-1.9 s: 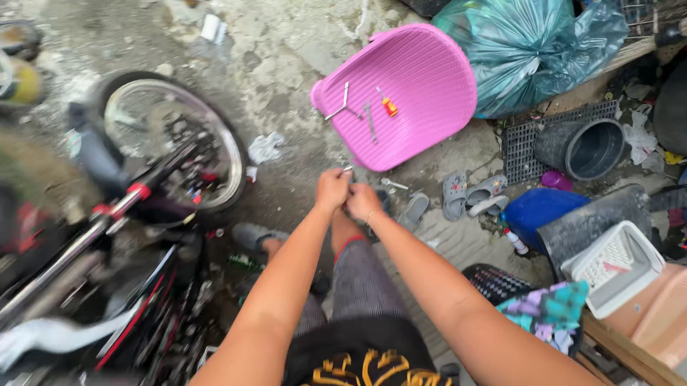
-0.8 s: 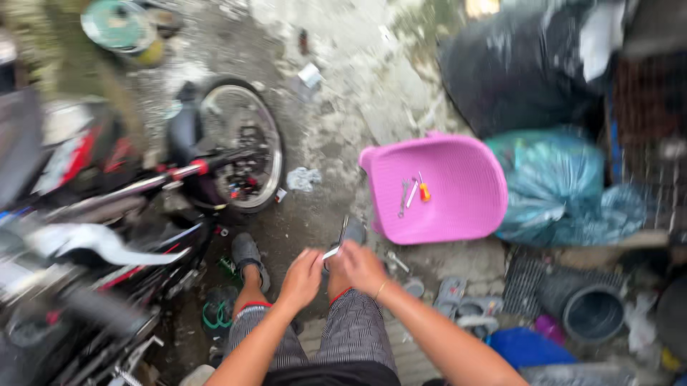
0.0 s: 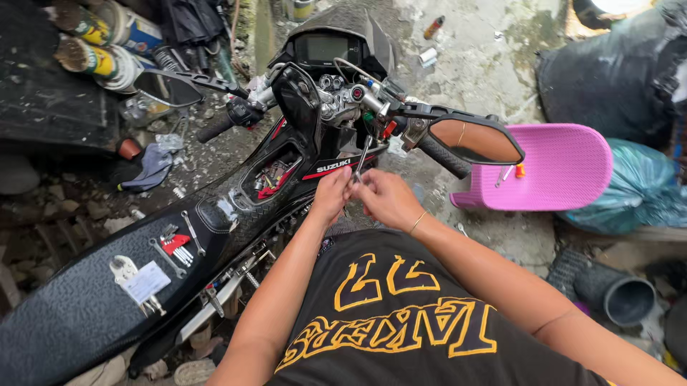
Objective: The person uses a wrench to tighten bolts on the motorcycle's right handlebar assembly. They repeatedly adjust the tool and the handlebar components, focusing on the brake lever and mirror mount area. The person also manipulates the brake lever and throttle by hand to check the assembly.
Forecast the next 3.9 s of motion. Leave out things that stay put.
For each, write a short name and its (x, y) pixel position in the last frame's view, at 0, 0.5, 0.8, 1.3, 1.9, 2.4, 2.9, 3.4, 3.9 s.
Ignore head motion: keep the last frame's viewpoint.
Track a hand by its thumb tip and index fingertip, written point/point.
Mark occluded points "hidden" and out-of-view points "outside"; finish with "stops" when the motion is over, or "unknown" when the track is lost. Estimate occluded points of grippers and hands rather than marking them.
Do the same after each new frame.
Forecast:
Y-shaped socket wrench: (356, 175) (360, 157) (363, 156) (364, 155) (361, 155) (360, 153) (361, 153) (356, 159) (366, 163)
left hand: (347, 169)/(351, 183) (351, 151)/(352, 169) (353, 152)/(357, 170) (355, 152)/(358, 172) (354, 151)/(360, 164) (356, 153)/(344, 157) (355, 148)/(342, 150) (342, 166)/(342, 168) (344, 186)/(339, 182)
right hand: (357, 188)/(360, 190) (346, 162)/(361, 168) (346, 162)/(364, 168) (348, 163)/(366, 169) (349, 166)/(368, 179) (368, 172)/(375, 183) (369, 173)/(373, 179) (380, 170)/(377, 175) (356, 168)/(366, 185)

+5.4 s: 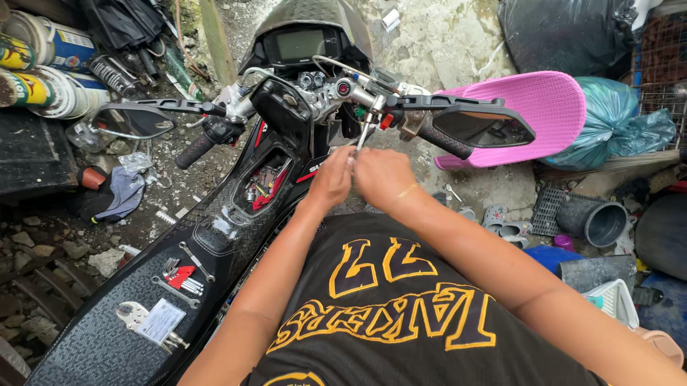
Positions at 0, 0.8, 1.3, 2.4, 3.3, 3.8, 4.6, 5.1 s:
left hand: (349, 159)/(354, 148) (356, 155)/(352, 150) (356, 152)/(351, 144) (378, 169)/(363, 170) (370, 187)/(353, 148) (350, 156)/(350, 155) (352, 153)/(350, 155) (361, 152)/(348, 154)
right hand: (356, 165)/(367, 167) (361, 161)/(373, 160) (361, 158)/(369, 152) (351, 137)/(350, 153) (344, 133)/(335, 153) (358, 184)/(376, 163) (361, 161)/(370, 162) (364, 161)/(367, 157)

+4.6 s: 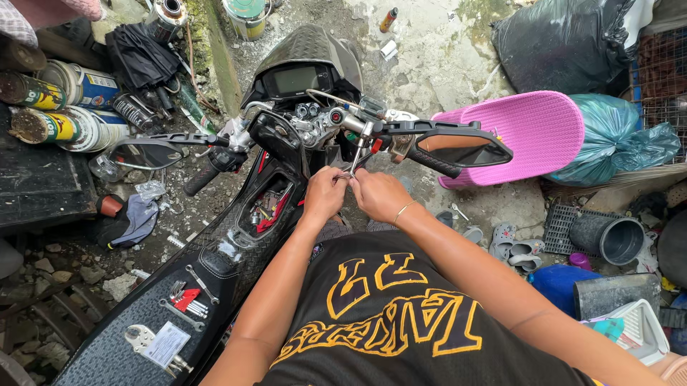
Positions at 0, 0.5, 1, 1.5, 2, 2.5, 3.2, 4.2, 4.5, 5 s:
Y-shaped socket wrench: (352, 174) (353, 172) (351, 173) (353, 171) (352, 172) (352, 172) (351, 173) (379, 218) (407, 199) (435, 210)
left hand: (345, 176)/(343, 178) (353, 175)/(342, 178) (352, 175)/(341, 177) (351, 172)/(340, 177) (348, 173)/(340, 175) (351, 175)/(339, 175) (352, 178)/(338, 174) (358, 178)/(349, 182) (363, 147)/(354, 148) (348, 146)/(347, 148)
right hand: (353, 184)/(362, 184) (355, 184)/(358, 180) (358, 186)/(362, 182) (353, 181)/(360, 190) (351, 180)/(358, 186) (353, 181)/(358, 184) (351, 184)/(356, 185) (375, 218)/(379, 215) (409, 206)/(417, 203) (432, 216)/(436, 222)

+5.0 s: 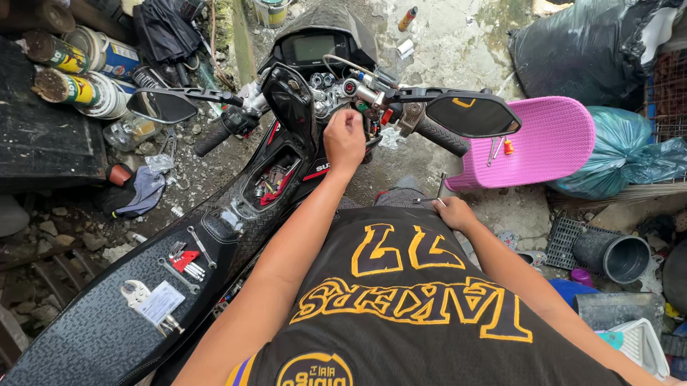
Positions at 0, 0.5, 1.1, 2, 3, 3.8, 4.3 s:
Y-shaped socket wrench: (438, 198) (442, 200) (487, 174) (497, 148) (497, 148) hidden hidden
flat combination wrench: (492, 151) (492, 151) (492, 151) (492, 151) (531, 72) (367, 12) (372, 53)
motorcycle handlebar with mirrors: (368, 94) (368, 94) (368, 94) (368, 94) (368, 94) (389, 105) (365, 107)
left hand: (359, 114)/(358, 116) (366, 132)/(364, 135) (419, 184)/(411, 184) (443, 216)/(426, 210) (410, 230)/(401, 235) (434, 85)/(410, 126) (410, 87)/(399, 137)
right hand: (435, 203)/(438, 210) (437, 204)/(440, 212) (489, 177)/(490, 184) (500, 153)/(501, 156) (523, 74)/(523, 75) (378, 10)/(367, 17) (371, 38)/(366, 44)

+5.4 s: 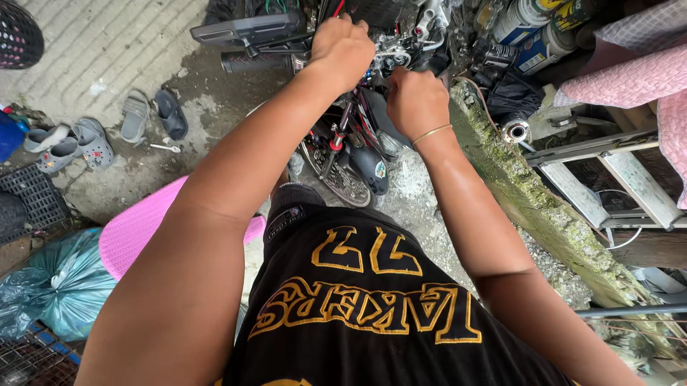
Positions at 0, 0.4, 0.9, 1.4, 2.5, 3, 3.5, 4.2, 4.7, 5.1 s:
silver brake lever: (278, 102) (266, 106) (266, 106) (266, 106) (314, 90) (311, 93) (309, 98) (274, 104) stops
left hand: (350, 58)/(352, 45) (358, 54)/(357, 45) (360, 56)/(357, 51) (375, 46)/(370, 36) (315, 106)/(281, 35) (301, 94)/(289, 36) (285, 89)/(287, 48) (325, 117)/(296, 72) (337, 87)/(324, 85) (339, 85)/(329, 79)
right hand: (395, 85)/(397, 83) (394, 92)/(392, 88) (395, 84)/(396, 83) (387, 77)/(389, 73) (428, 52)/(409, 76) (429, 25)/(408, 55) (429, 60)/(406, 79) (421, 61)/(401, 79) (411, 57)/(392, 79) (409, 58)/(391, 81)

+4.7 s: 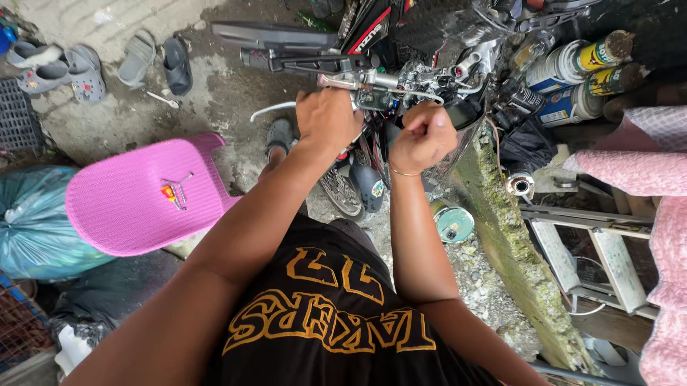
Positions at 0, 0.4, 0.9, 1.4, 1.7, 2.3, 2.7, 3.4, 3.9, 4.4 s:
flat combination wrench: hidden hidden hidden hidden hidden hidden (423, 99) (425, 88) (424, 117) (490, 213)
motorcycle handlebar with mirrors: (381, 79) (382, 81) (378, 80) (385, 77) (376, 83) (374, 85) (372, 86) (365, 91) (369, 79) (372, 82)
left hand: (356, 114)/(343, 108) (359, 113)/(350, 104) (357, 108)/(337, 95) (377, 118)/(389, 66) (363, 129)/(362, 88) (360, 119)/(381, 80) (364, 121)/(380, 87) (359, 120)/(372, 90) (355, 123)/(360, 97) outside
right hand: (444, 118)/(417, 131) (441, 120)/(415, 134) (431, 100)/(412, 125) (431, 104)/(414, 121) (435, 112)/(421, 118) (416, 105)/(413, 123) (423, 101)/(426, 126) (427, 89)/(427, 115) (450, 118)/(430, 136) (536, 243)/(511, 243)

